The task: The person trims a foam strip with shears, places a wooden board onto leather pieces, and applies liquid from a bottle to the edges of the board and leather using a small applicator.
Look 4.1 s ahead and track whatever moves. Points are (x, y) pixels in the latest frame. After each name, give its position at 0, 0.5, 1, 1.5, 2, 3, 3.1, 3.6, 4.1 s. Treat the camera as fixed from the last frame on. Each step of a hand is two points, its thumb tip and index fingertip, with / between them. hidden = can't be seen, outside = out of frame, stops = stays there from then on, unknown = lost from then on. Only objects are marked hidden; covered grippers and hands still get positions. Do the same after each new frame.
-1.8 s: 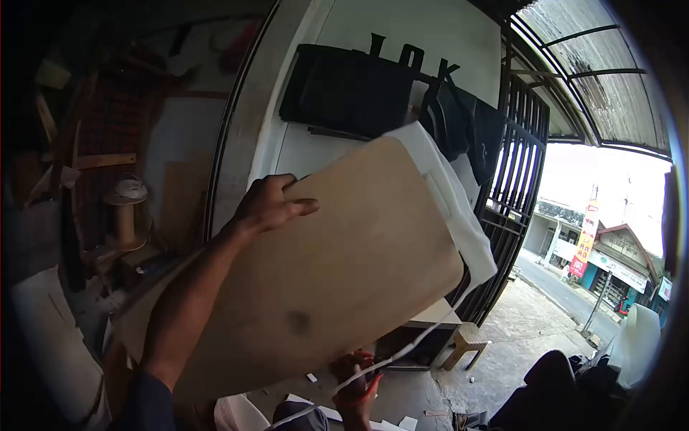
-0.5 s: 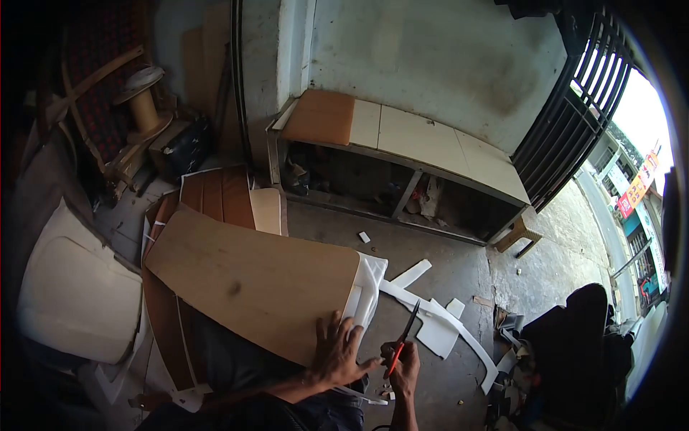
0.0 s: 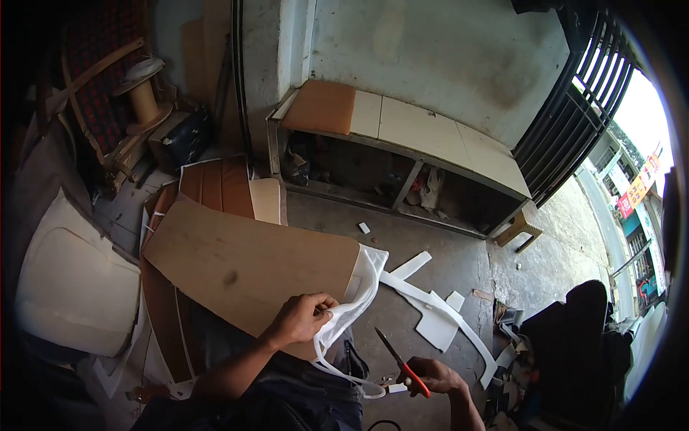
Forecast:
orange-handled shears: (404, 366) (392, 357) (388, 336) (418, 343) (380, 367) (380, 348) (384, 348) (382, 347) (406, 354)
left hand: (331, 314)/(336, 306) (341, 347)/(345, 337) (325, 332)/(332, 324) (339, 314)/(340, 303) (337, 319)/(334, 313) (345, 341)/(344, 334) (346, 342)/(345, 335) (352, 357)/(350, 351) (363, 327)/(375, 318)
right hand: (405, 377)/(403, 373) (397, 365)/(388, 368) (399, 340)/(392, 349) (418, 360)/(421, 352) (387, 376)/(373, 369) (381, 356)/(384, 360) (385, 359)/(389, 360) (381, 358)/(389, 360) (396, 366)/(404, 367)

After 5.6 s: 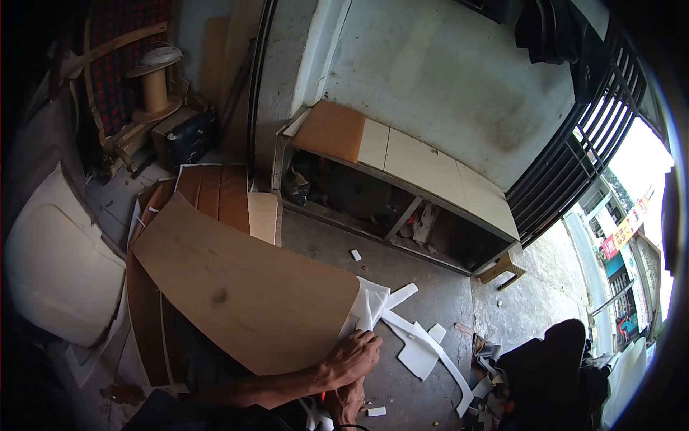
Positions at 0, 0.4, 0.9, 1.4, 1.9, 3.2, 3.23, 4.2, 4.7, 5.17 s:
foam-backed wooden board: (245, 289) (244, 290) (240, 296) (257, 309) (248, 304) (246, 293) (245, 292) (248, 301) stops
orange-handled shears: (325, 397) (349, 382) (380, 361) (396, 343) (398, 339) (343, 358) (344, 355) (353, 368) (371, 362) (380, 363)
wide white foam offcut: (370, 305) (372, 309) (396, 323) (389, 320) (398, 307) (397, 363) stops
left hand: (376, 351)/(373, 349) (376, 361)/(374, 357) (387, 322)/(389, 316) (380, 324)/(383, 316) (392, 313)/(395, 306) (343, 286)/(349, 269) (343, 285)/(348, 268) (346, 309)/(353, 289) (350, 325)/(357, 306) (349, 327)/(357, 309)
right hand: (330, 374)/(352, 371) (336, 373)/(348, 369) (369, 372)/(388, 362) (398, 356)/(411, 338) (396, 356)/(411, 341) (333, 359)/(343, 357) (333, 358)/(343, 356) (345, 360)/(352, 360) (363, 371)/(365, 372) (374, 374)/(379, 367)

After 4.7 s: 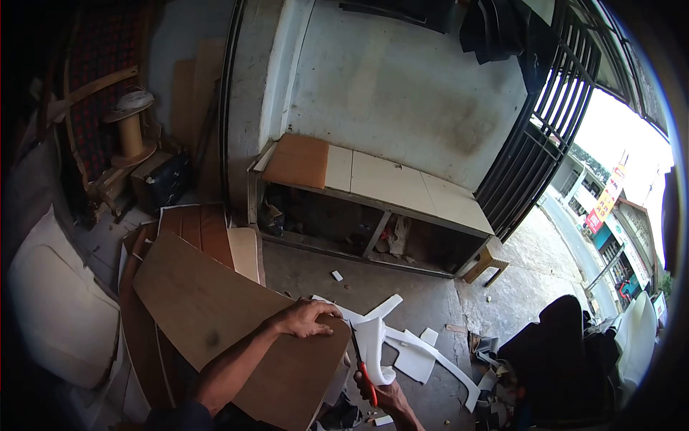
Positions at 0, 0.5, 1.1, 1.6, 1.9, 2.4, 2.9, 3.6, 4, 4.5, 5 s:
foam-backed wooden board: (241, 323) (241, 326) (242, 327) (254, 325) (251, 314) (246, 312) (247, 312) (251, 315) (251, 307) (245, 302) (245, 301)
orange-handled shears: (362, 366) (370, 365) (407, 350) (357, 403) (349, 400) (335, 404) (332, 403) (333, 408) (334, 390) (327, 374) (330, 370)
left hand: (334, 334)/(339, 316) (334, 336)/(339, 319) (333, 333)/(337, 316) (332, 382)/(334, 373) (331, 360)/(334, 353) (328, 357)/(326, 354) (330, 356)/(327, 353) (327, 358)/(328, 353) (326, 337)/(328, 331) (314, 322)/(324, 307) (314, 326)/(324, 314)
right hand: (355, 375)/(358, 377) (366, 375)/(370, 370) (398, 360)/(400, 369) (361, 405)/(353, 407) (357, 406)/(343, 410) (329, 410)/(325, 409) (320, 412)/(319, 407) (329, 411)/(330, 412) (322, 397)/(339, 397) (309, 380)/(335, 380) (311, 376)/(332, 381)

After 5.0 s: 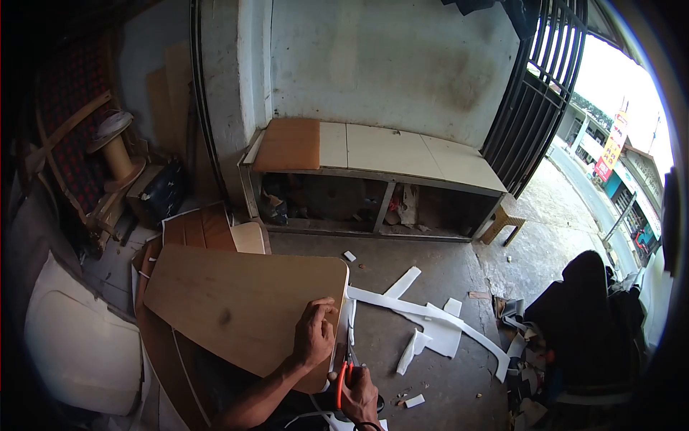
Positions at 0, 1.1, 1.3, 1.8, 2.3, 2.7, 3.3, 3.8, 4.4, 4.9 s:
orange-handled shears: (348, 364) (373, 357) (369, 358) (367, 363) (380, 355) (382, 343) (384, 340) (381, 361) (376, 352) (350, 383)
left hand: (324, 322)/(333, 307) (346, 324)/(338, 319) (346, 323)/(340, 319) (343, 327)/(339, 319) (342, 326)/(336, 322) (343, 328)/(338, 324) (342, 329)/(338, 325) (335, 330)/(350, 328) (336, 340)/(345, 333) (339, 334)/(349, 334)
right hand: (328, 375)/(352, 375) (367, 365)/(368, 366) (362, 369)/(366, 365) (372, 377)/(365, 373) (400, 367)/(377, 368) (399, 350)/(382, 359) (393, 350)/(386, 351) (394, 377)/(389, 349) (389, 364)/(385, 343) (344, 396)/(356, 392)

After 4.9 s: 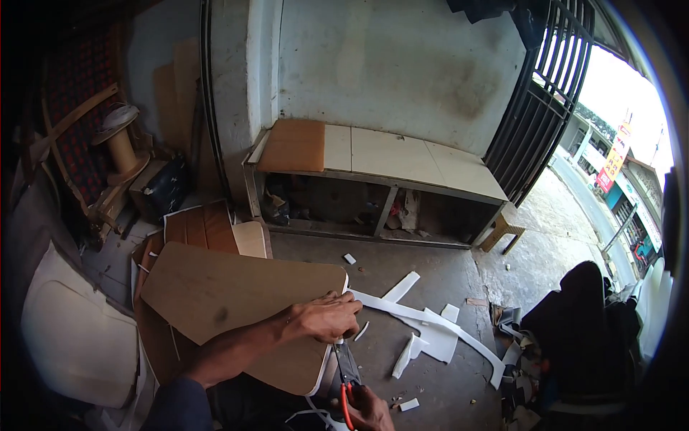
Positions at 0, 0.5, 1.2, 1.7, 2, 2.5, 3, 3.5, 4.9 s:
foam-backed wooden board: (244, 309) (244, 308) (241, 308) (237, 304) (237, 304) (225, 308) (192, 287) (185, 295) (201, 327)
orange-handled shears: (347, 384) (325, 374) (323, 364) (370, 379) hidden hidden hidden hidden hidden
small white foam piece: (340, 340) (341, 339) (345, 340) (337, 277) (386, 338) hidden hidden hidden hidden
left hand: (338, 335)/(347, 336) (339, 336)/(345, 337) (341, 336)/(344, 329) (329, 304)/(330, 277) unknown
right hand: (340, 397)/(352, 393) (305, 377)/(328, 385) (315, 359)/(332, 364) (368, 384)/(371, 384) unknown

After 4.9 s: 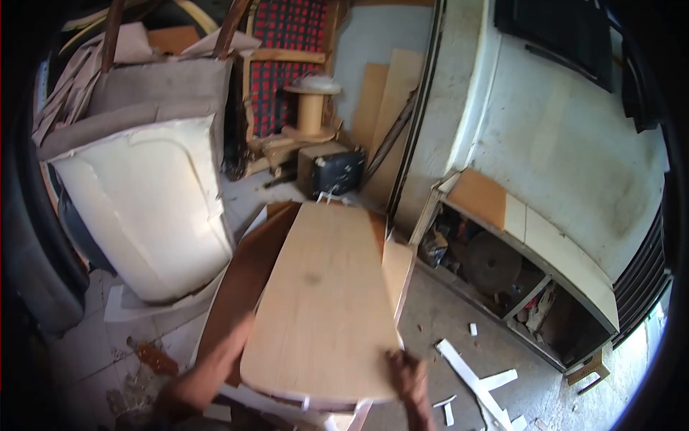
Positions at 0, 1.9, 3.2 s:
foam-backed wooden board: (323, 302) (327, 326) (342, 332)
left hand: (263, 318)/(273, 322) (278, 355)/(278, 359) (299, 321)/(300, 324)
right hand: (393, 352)/(390, 355) (387, 397)/(389, 394) (405, 411)/(408, 415)

